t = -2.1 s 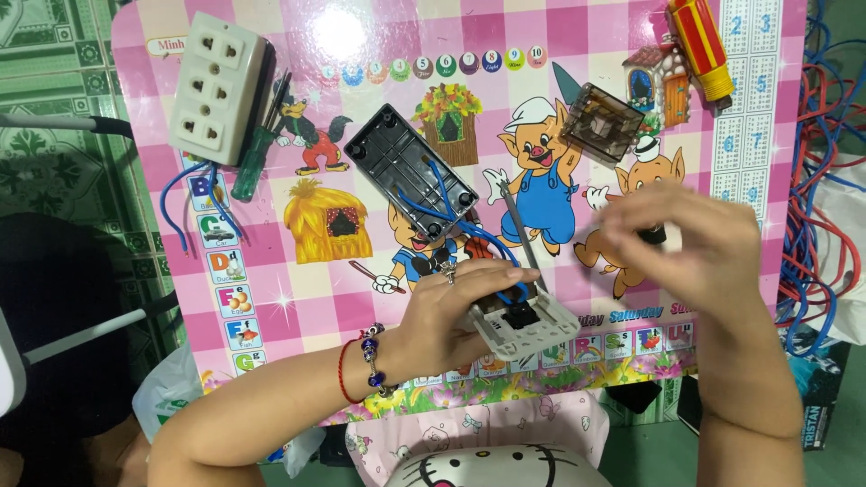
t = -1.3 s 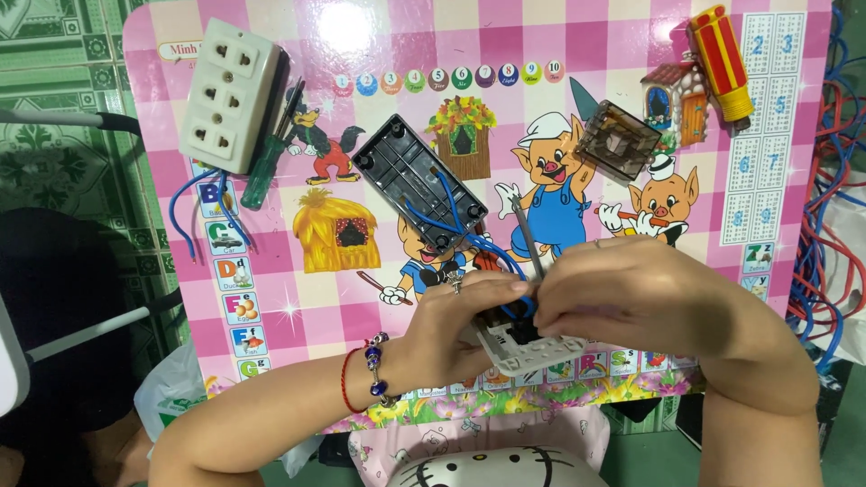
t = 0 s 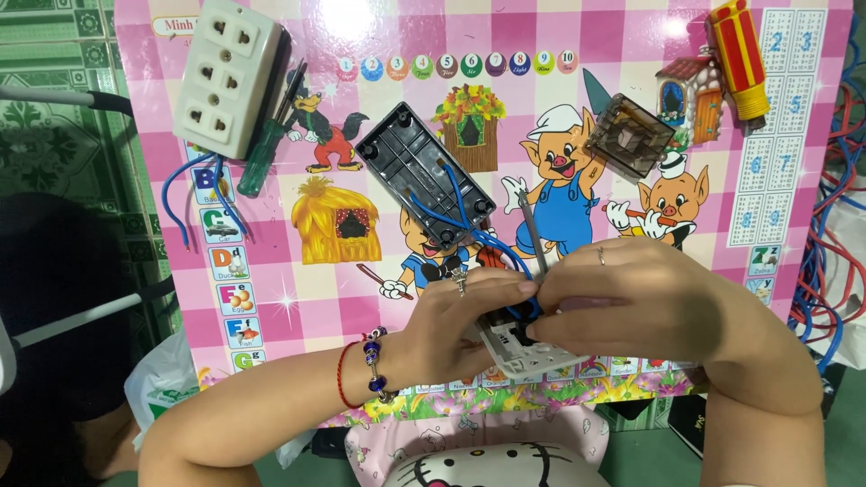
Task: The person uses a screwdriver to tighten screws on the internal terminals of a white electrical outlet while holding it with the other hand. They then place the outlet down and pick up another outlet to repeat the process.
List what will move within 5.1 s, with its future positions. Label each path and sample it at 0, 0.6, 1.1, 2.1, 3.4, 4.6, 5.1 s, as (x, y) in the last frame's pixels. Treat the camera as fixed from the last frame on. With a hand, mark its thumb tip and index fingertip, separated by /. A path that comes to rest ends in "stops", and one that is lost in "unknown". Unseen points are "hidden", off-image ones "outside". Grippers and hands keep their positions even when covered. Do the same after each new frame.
long thin metal screwdriver: (534, 239) (534, 239) (531, 240) (665, 388) (684, 391) (667, 400) (669, 398)
right hand: (547, 337)/(557, 319) (590, 256)/(600, 253) (546, 280)/(546, 263) (726, 409)/(720, 387) (604, 374)/(610, 353) (624, 428)/(631, 380) (582, 408)/(621, 366)

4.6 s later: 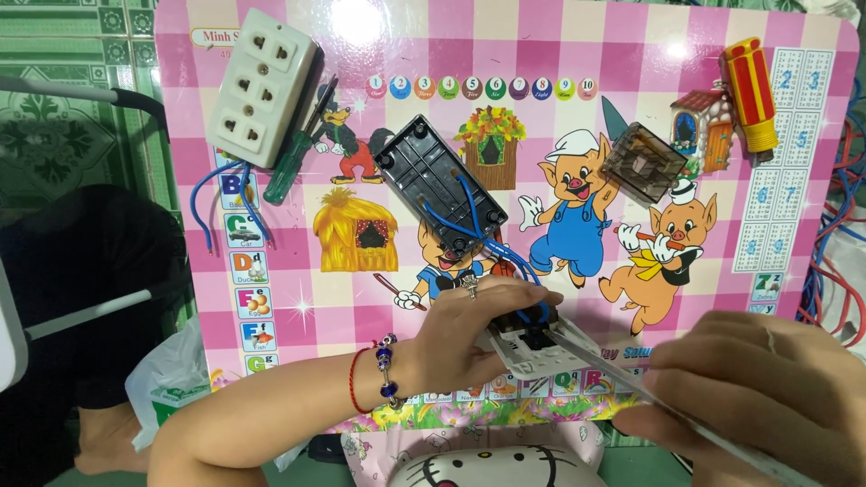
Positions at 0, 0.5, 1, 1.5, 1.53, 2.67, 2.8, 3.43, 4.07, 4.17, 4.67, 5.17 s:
white outlet faceplate with blue wires: (544, 345) (544, 345) (543, 345) (542, 344) (542, 343) (551, 313) (563, 287) (574, 282) stops
long thin metal screwdriver: (683, 415) (689, 414) (676, 416) (676, 417) (676, 416) (774, 375) (822, 355) (816, 382) (777, 386) (765, 390) (851, 321) outside
black plastic outlet base: (440, 185) (440, 185) (440, 185) (440, 185) (440, 185) (454, 161) (453, 142) (457, 153) stops
left hand: (521, 353)/(537, 297) (524, 352)/(538, 296) (528, 356)/(535, 297) (523, 354)/(535, 295) (525, 355)/(535, 296) (543, 318)/(558, 274) (539, 292)/(569, 244) (552, 293)/(584, 243) stops
right hand: (639, 441)/(649, 395) (603, 421)/(642, 382) (603, 451)/(626, 387) (584, 428)/(614, 384) (588, 432)/(612, 382) (757, 375)/(750, 346) (752, 348)/(758, 322) (717, 359)/(716, 342) (673, 360)/(680, 346) (661, 367)/(680, 346) (816, 296)/(823, 308) outside

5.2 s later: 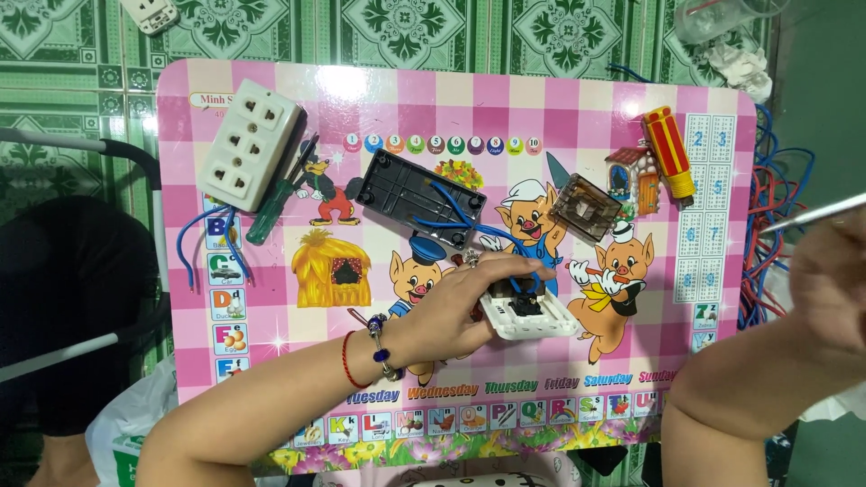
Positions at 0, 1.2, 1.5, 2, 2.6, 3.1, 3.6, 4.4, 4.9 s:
long thin metal screwdriver: (828, 211) (684, 361) (680, 386) (683, 387) (676, 406) (697, 382) (681, 388) (681, 380) (671, 398)
right hand: (835, 322)/(863, 280) (567, 345)/(578, 325) (564, 352)/(576, 330) (558, 328)/(588, 339) (603, 402)/(608, 367) (617, 374)/(633, 349) (593, 358)/(616, 346) (613, 399)/(639, 348) (589, 373)/(622, 357)

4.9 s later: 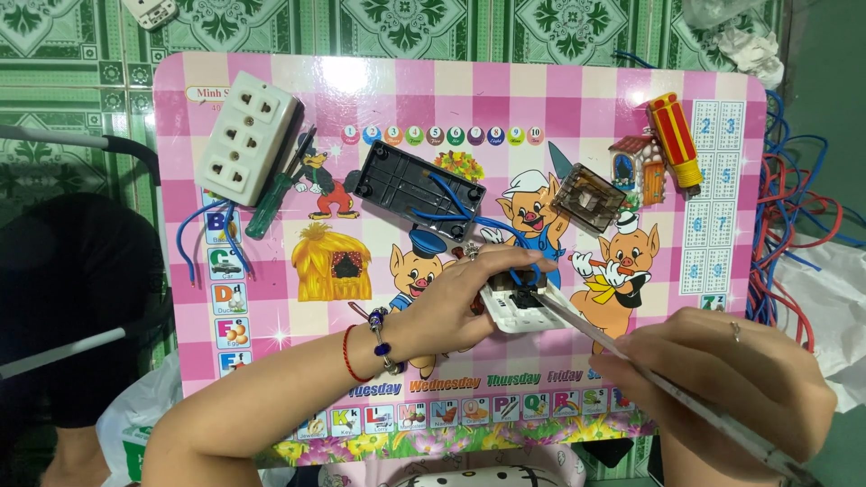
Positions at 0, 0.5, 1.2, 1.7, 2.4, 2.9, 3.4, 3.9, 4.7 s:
long thin metal screwdriver: (679, 395) (691, 382) (692, 388) (656, 404) (682, 396) (673, 402) (681, 395) (668, 404) (686, 399)
right hand: (594, 370)/(629, 353) (610, 362)/(641, 336) (656, 408)/(655, 363) (598, 401)/(636, 382) (618, 391)/(647, 369) (602, 405)/(633, 379) (631, 419)/(644, 386) (620, 428)/(637, 378) (644, 406)/(660, 378)

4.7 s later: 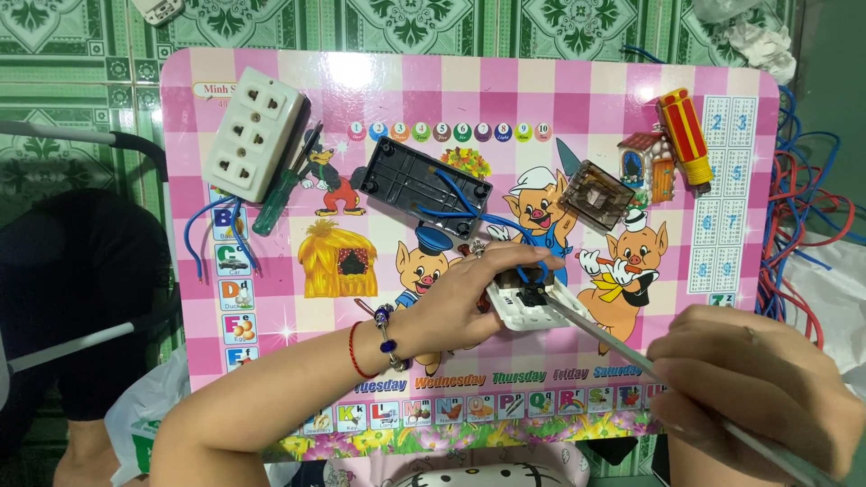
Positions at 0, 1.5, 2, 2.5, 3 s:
long thin metal screwdriver: (693, 398) (694, 398) (696, 389) (676, 395) (697, 367)
right hand: (650, 404)/(666, 376) (632, 429)/(663, 364) (628, 394)/(646, 354) (600, 372)/(634, 356) (615, 370)/(618, 337)

